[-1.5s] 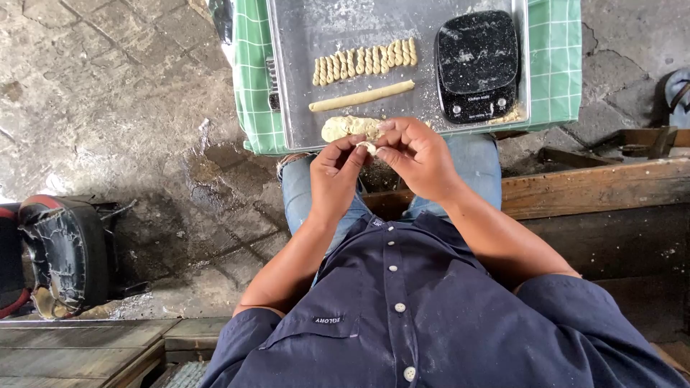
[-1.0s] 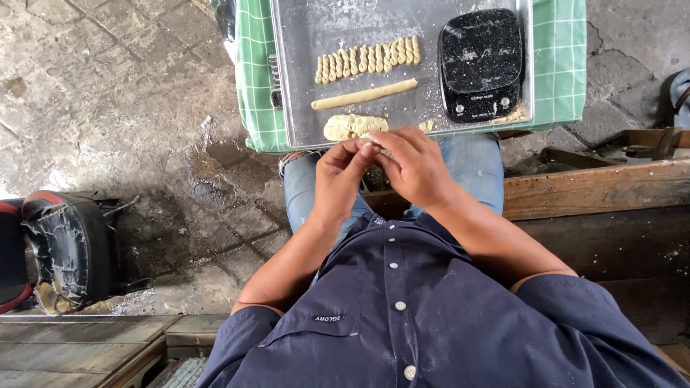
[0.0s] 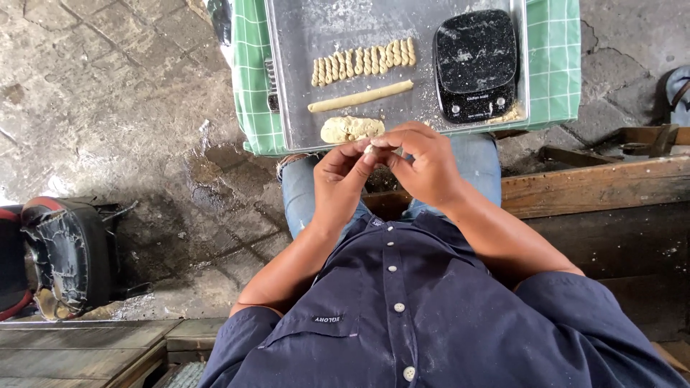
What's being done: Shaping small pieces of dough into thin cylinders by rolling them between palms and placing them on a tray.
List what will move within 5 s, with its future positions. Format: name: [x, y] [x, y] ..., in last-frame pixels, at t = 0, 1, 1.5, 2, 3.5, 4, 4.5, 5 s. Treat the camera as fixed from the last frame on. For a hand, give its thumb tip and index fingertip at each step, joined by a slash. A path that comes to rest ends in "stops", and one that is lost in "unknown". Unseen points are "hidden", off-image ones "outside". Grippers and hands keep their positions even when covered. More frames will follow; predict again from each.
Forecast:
small piece of pale dough: [370, 149] [382, 144] [381, 135] [380, 134] [370, 131] [374, 142] [376, 147] [370, 141]
left hand: [372, 155]/[367, 146] [374, 139]/[372, 140] [378, 144]/[375, 133] [366, 129]/[372, 128] [367, 138]/[363, 133] [373, 141]/[374, 148] [376, 155]/[368, 142] [361, 144]/[365, 142]
right hand: [375, 151]/[376, 143] [383, 144]/[387, 134] [384, 137]/[389, 130] [382, 133]/[383, 136] [381, 140]/[378, 141] [375, 143]/[385, 148] [376, 149]/[382, 146] [374, 145]/[378, 142]

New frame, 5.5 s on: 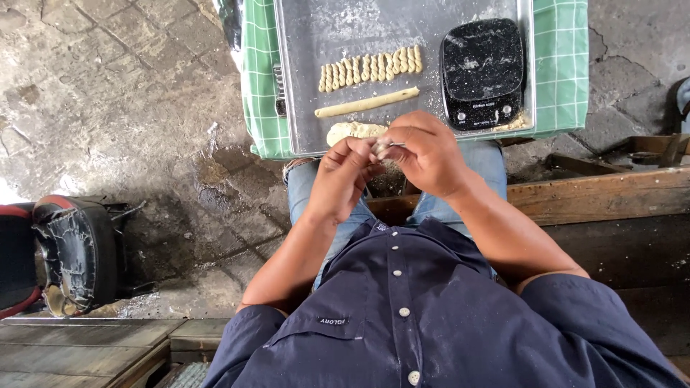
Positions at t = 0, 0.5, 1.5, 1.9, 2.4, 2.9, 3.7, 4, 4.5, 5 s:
small piece of pale dough: [381, 148] hidden hidden [366, 170] [362, 171] [362, 174] [363, 179] [362, 177] stops
left hand: [366, 142]/[369, 150] [332, 120]/[374, 98] [385, 250]/[370, 151] [362, 243]/[357, 147] [325, 212]/[329, 118] [314, 142]/[375, 104] [342, 224]/[346, 114] [308, 169]/[368, 108] [314, 171]/[360, 107] [297, 145]/[359, 94]
right hand: [381, 146]/[384, 139] [366, 160]/[362, 162] [373, 170]/[376, 163] [364, 182]/[364, 166] [365, 175]/[368, 148] [377, 168]/[363, 163] [362, 177]/[368, 165] [369, 174]/[363, 169] [360, 173]/[364, 158] [357, 174]/[357, 159]

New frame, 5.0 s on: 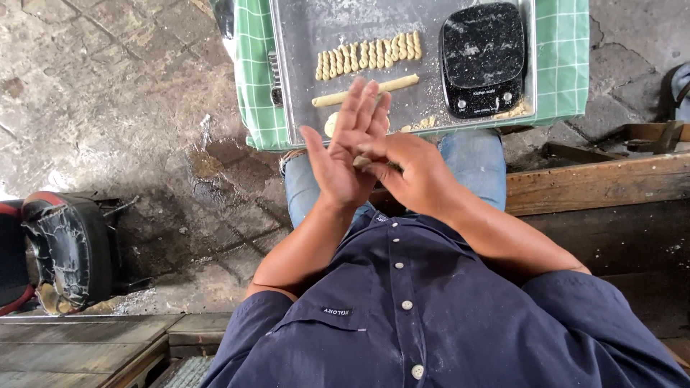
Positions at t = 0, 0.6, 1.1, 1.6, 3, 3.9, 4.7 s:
left hand: [296, 133]/[360, 79] [316, 133]/[372, 101] [338, 130]/[396, 117] [343, 129]/[398, 105] [301, 145]/[357, 106] [329, 98]/[372, 60] [300, 175]/[312, 118]
right hand: [359, 162]/[358, 147] [368, 169]/[361, 159] [369, 170]/[360, 161] [383, 159]/[382, 160] [323, 240]/[305, 159] [341, 116]/[349, 42] [334, 192]/[326, 113]

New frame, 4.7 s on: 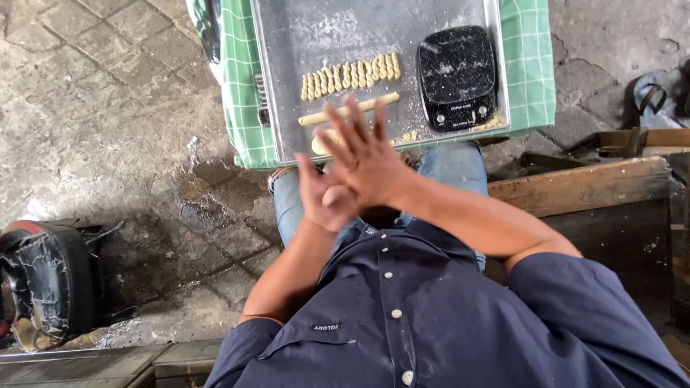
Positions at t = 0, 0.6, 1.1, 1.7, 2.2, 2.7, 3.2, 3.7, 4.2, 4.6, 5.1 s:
left hand: [289, 189]/[300, 134] [352, 120]/[382, 99] [306, 140]/[365, 122] [324, 111]/[369, 77] [297, 139]/[357, 111] [325, 142]/[372, 122] [343, 135]/[396, 133] [314, 142]/[381, 134] [399, 181]/[400, 143] [316, 129]/[388, 116] [307, 140]/[365, 118]
right hand: [323, 205]/[314, 129] [322, 169]/[329, 98] [318, 262]/[287, 204] [364, 137]/[350, 69] [328, 237]/[301, 173] [322, 189]/[315, 119] [310, 221]/[295, 151] [326, 224]/[319, 151] [318, 240]/[303, 176] [369, 127]/[352, 74] [311, 238]/[294, 169]

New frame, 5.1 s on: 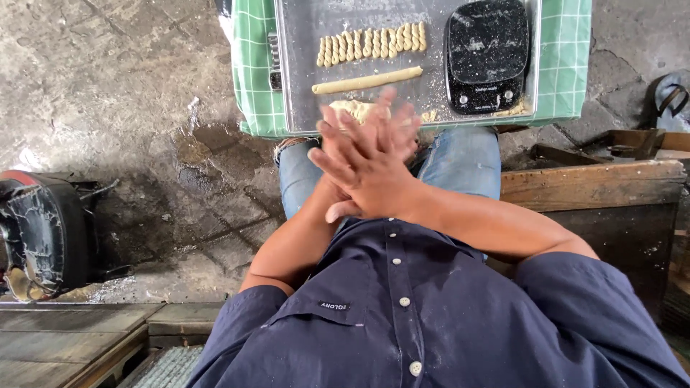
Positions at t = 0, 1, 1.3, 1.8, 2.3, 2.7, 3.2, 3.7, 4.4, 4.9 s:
left hand: [322, 110]/[386, 91] [318, 107]/[388, 93] [320, 106]/[391, 101] [331, 91]/[402, 75] [315, 93]/[377, 67] [330, 86]/[409, 73] [307, 95]/[380, 67] [331, 139]/[355, 75] [338, 93]/[387, 71] [346, 120]/[387, 71]
right hand: [321, 214]/[308, 140] [333, 171]/[340, 85] [332, 155]/[339, 74] [340, 175]/[358, 62] [318, 157]/[335, 79] [412, 104]/[408, 27] [332, 185]/[333, 102] [362, 124]/[377, 46] [386, 123]/[381, 51] [385, 124]/[410, 44]

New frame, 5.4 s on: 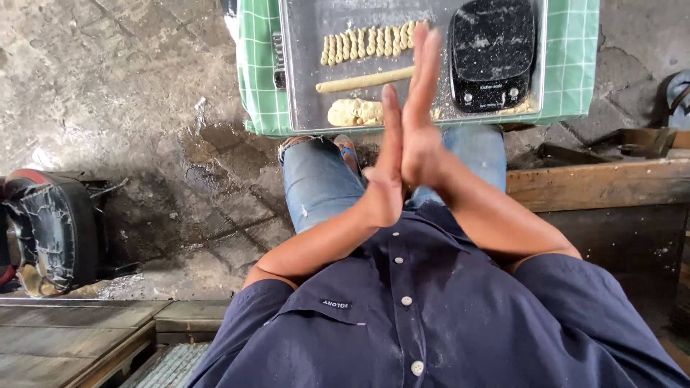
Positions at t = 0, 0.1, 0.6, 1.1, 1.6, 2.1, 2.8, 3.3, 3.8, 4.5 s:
left hand: [365, 169]/[387, 89] [346, 150]/[374, 80] [328, 130]/[395, 82] [321, 116]/[347, 55] [322, 133]/[344, 57] [317, 136]/[346, 68] [324, 137]/[370, 74] [302, 150]/[330, 62] [316, 106]/[373, 60] [305, 106]/[371, 64]
right hand: [430, 148]/[430, 51] [405, 193]/[405, 86] [366, 118]/[408, 22] [366, 171]/[378, 98] [384, 188]/[382, 91] [342, 124]/[371, 51] [362, 93]/[389, 38] [371, 81]/[381, 2] [342, 87]/[364, 22] [334, 58]/outside

